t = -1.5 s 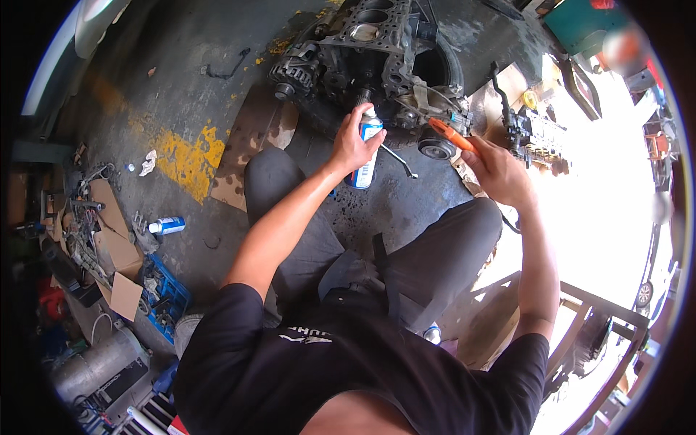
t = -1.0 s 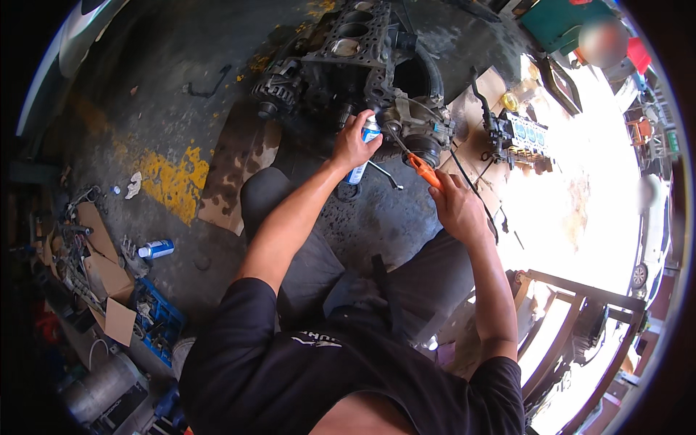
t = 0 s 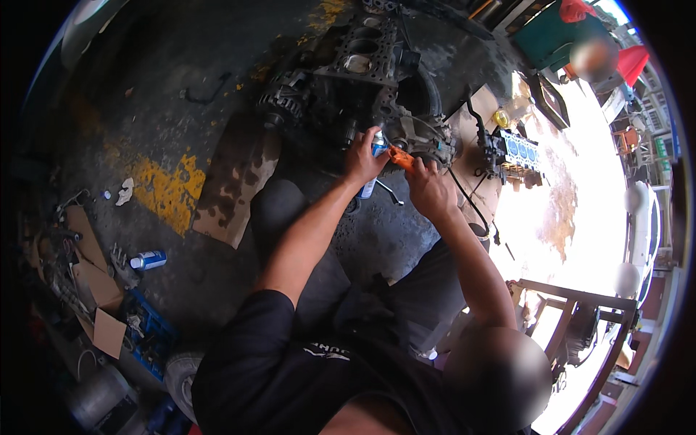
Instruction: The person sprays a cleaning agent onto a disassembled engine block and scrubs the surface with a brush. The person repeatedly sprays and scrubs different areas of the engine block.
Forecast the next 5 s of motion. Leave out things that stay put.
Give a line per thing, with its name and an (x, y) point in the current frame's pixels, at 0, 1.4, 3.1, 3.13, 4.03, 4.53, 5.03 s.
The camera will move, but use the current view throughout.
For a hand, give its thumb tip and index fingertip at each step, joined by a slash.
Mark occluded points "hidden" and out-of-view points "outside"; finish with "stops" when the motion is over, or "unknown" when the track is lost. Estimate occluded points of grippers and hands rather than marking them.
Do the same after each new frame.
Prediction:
blue and white aerosol spray can: (373, 165) (374, 164) (330, 145) (329, 146) (334, 149) (334, 148) (350, 143)
orange air blow gun: (405, 161) (401, 160) (362, 56) (361, 57) (360, 52) stops
left hand: (390, 151)/(379, 128) (390, 149)/(376, 127) (346, 128)/(332, 103) (345, 128)/(331, 103) (349, 132)/(337, 107) (350, 133)/(337, 108) (369, 129)/(354, 102)
right hand: (408, 175)/(419, 165) (405, 176)/(417, 166) (362, 58)/(380, 68) (361, 57)/(379, 67) (364, 51)/(377, 58) (362, 49)/(393, 56) (361, 50)/(377, 55)

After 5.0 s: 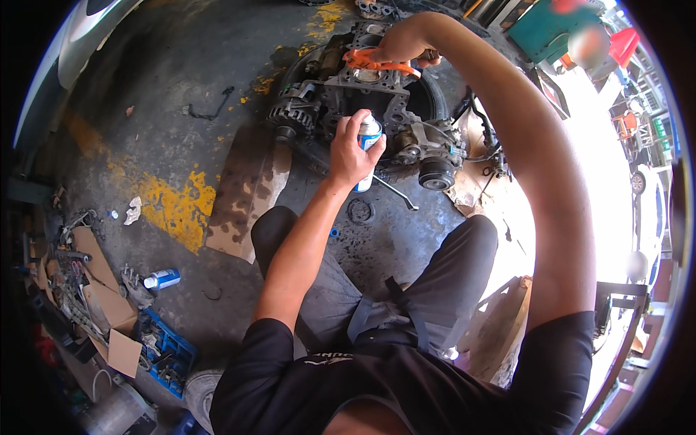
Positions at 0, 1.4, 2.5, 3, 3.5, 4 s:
blue and white aerosol spray can: (367, 153) (373, 179) (376, 150) (374, 165) (379, 183) (376, 177)
orange air blow gun: (370, 60) (446, 169) (446, 134) (437, 154) (424, 173) (426, 163)
left hand: (384, 139)/(369, 112) (391, 165)/(384, 141) (395, 131)/(380, 105) (392, 149)/(383, 122) (394, 166)/(384, 142) (391, 159)/(380, 135)
right hand: (373, 59)/(387, 64) (457, 183)/(462, 178) (453, 156)/(457, 146) (446, 167)/(452, 164) (432, 186)/(439, 178) (436, 177)/(444, 171)

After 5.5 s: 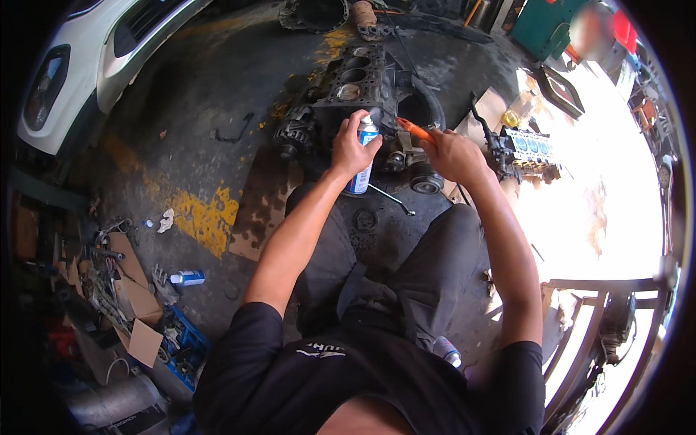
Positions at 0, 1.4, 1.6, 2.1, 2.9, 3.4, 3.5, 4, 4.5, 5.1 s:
blue and white aerosol spray can: (363, 157) (329, 148) (292, 141) (306, 142) (310, 141) stops
orange air blow gun: (416, 132) (409, 121) (398, 102) (358, 98) (349, 91) (354, 91) stops
left hand: (380, 138)/(366, 114) (346, 127)/(333, 103) (306, 117)/(289, 98) (323, 122)/(310, 101) stops
right hand: (425, 145)/(433, 144) (421, 127)/(431, 129) (405, 114)/(417, 118) (362, 104)/(380, 108) (355, 94)/(372, 100) (357, 95)/(376, 101) stops

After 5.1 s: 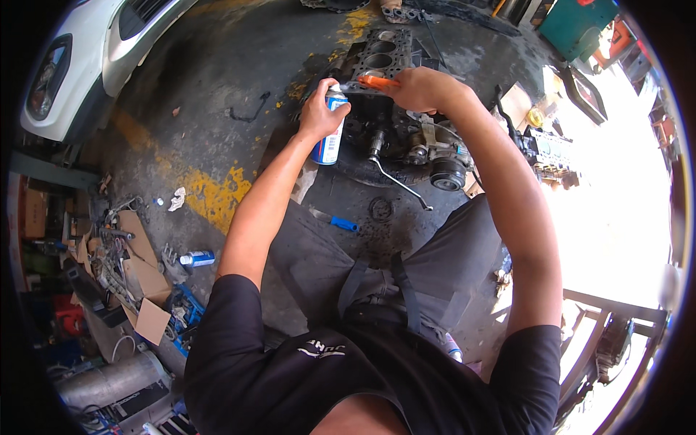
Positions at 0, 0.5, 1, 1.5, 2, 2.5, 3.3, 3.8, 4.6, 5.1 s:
blue and white aerosol spray can: (331, 126) (329, 135) (338, 174) (274, 165) (330, 164) (347, 140) (368, 133) (374, 102) (309, 119) (263, 241)
orange air blow gun: (380, 83) (386, 97) (385, 125) (395, 130) (399, 123) (434, 97) (444, 109) (435, 92) (445, 103) (437, 114)
left hand: (347, 105)/(334, 83) (345, 113)/(331, 92) (349, 155)/(334, 135) (283, 140)/(262, 125) (343, 140)/(323, 121) (357, 112)/(337, 90) (380, 114)/(369, 87) (389, 84)/(374, 59) (304, 115)/(268, 98) (266, 235)/(247, 233)
right hand: (384, 90)/(403, 95) (394, 103)/(408, 106) (394, 139)/(406, 136) (403, 144)/(415, 143) (409, 137)/(419, 135) (441, 111)/(452, 115) (456, 120)/(463, 122) (443, 102)/(453, 108) (453, 111)/(461, 116) (447, 125)/(454, 127)

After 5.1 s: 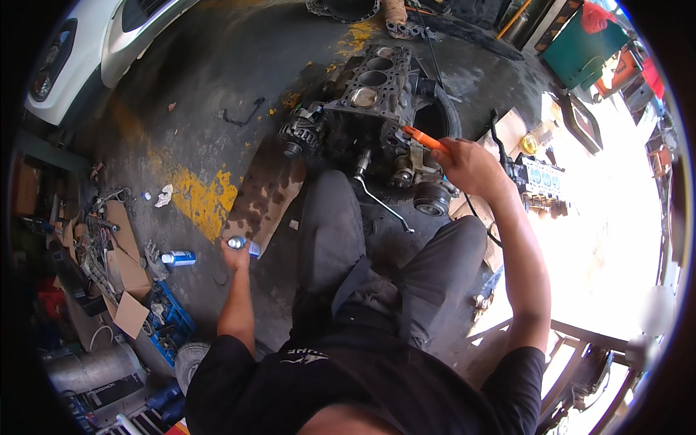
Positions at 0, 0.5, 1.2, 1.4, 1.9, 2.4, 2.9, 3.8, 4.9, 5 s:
blue and white aerosol spray can: (245, 247) (252, 258) (254, 261) (247, 261) stops
orange air blow gun: (426, 140) (383, 151) (377, 176) (388, 179) (413, 189) (421, 199) (408, 200) (355, 230) (405, 163) (418, 149)
left hand: (248, 241)/(229, 237) (256, 257)/(236, 253) (252, 252)/(233, 246) (258, 216)/(245, 210) (301, 192)/(293, 181) (308, 190)/(302, 180) (299, 186)/(296, 178) (284, 177)/(294, 179) (332, 188)/(332, 181) (340, 184)/(341, 177)
right hand: (435, 153)/(443, 155) (389, 166)/(401, 159) (384, 190)/(393, 178) (394, 195)/(403, 181) (416, 208)/(421, 194) (428, 212)/(434, 203) (413, 215)/(420, 211) (367, 247)/(369, 235) (413, 182)/(419, 168) (422, 167)/(428, 158)

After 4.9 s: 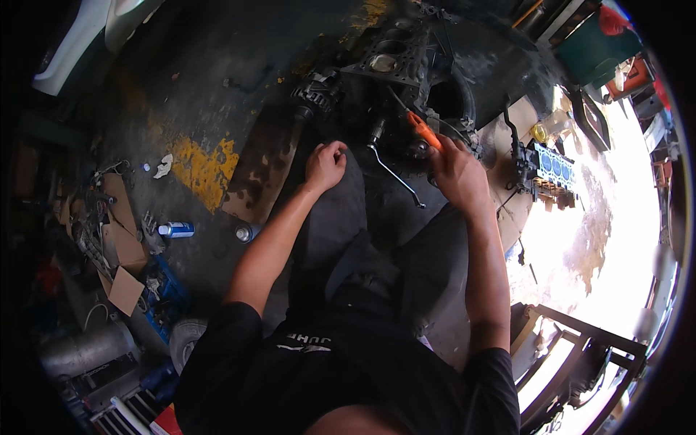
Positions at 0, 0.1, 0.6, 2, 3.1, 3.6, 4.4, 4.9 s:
orange air blow gun: (425, 130) (439, 117) (417, 93) (413, 92) (402, 70) (416, 63) (409, 55) (406, 54)
left hand: (343, 157)/(343, 149) (351, 152)/(352, 146) (363, 151)/(366, 144) (366, 149)/(366, 141) (109, 369)/(107, 357) (77, 374)/(85, 357) (325, 145)/(319, 127) (361, 147)/(356, 135)
right hand: (433, 150)/(438, 138) (443, 136)/(448, 128) (429, 106)/(435, 107) (424, 104)/(432, 107) (412, 79)/(421, 83) (420, 68)/(429, 76) (413, 61)/(419, 63) (420, 63)/(405, 52)

